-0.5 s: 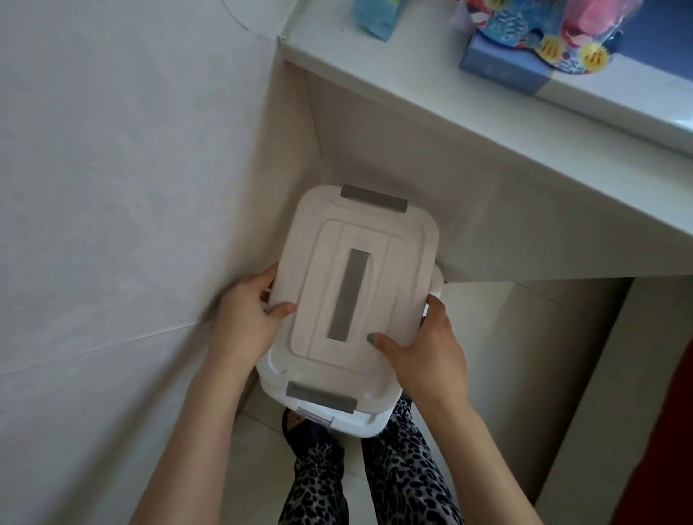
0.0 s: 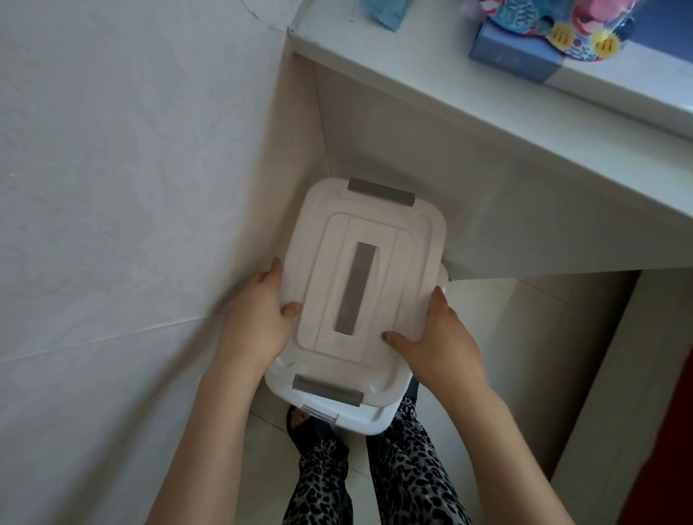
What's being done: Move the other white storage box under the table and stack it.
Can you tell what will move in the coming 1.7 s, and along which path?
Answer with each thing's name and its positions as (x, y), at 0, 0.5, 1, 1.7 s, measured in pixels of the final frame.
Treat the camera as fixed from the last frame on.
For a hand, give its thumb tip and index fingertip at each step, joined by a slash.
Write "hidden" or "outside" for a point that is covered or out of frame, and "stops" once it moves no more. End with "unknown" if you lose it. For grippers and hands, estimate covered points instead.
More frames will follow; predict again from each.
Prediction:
left hand: (299, 298)/(274, 253) (282, 362)/(260, 322) (304, 408)/(276, 376) (308, 402)/(277, 365)
right hand: (384, 331)/(432, 288) (436, 349)/(458, 313) (384, 405)/(407, 382) (363, 409)/(369, 379)

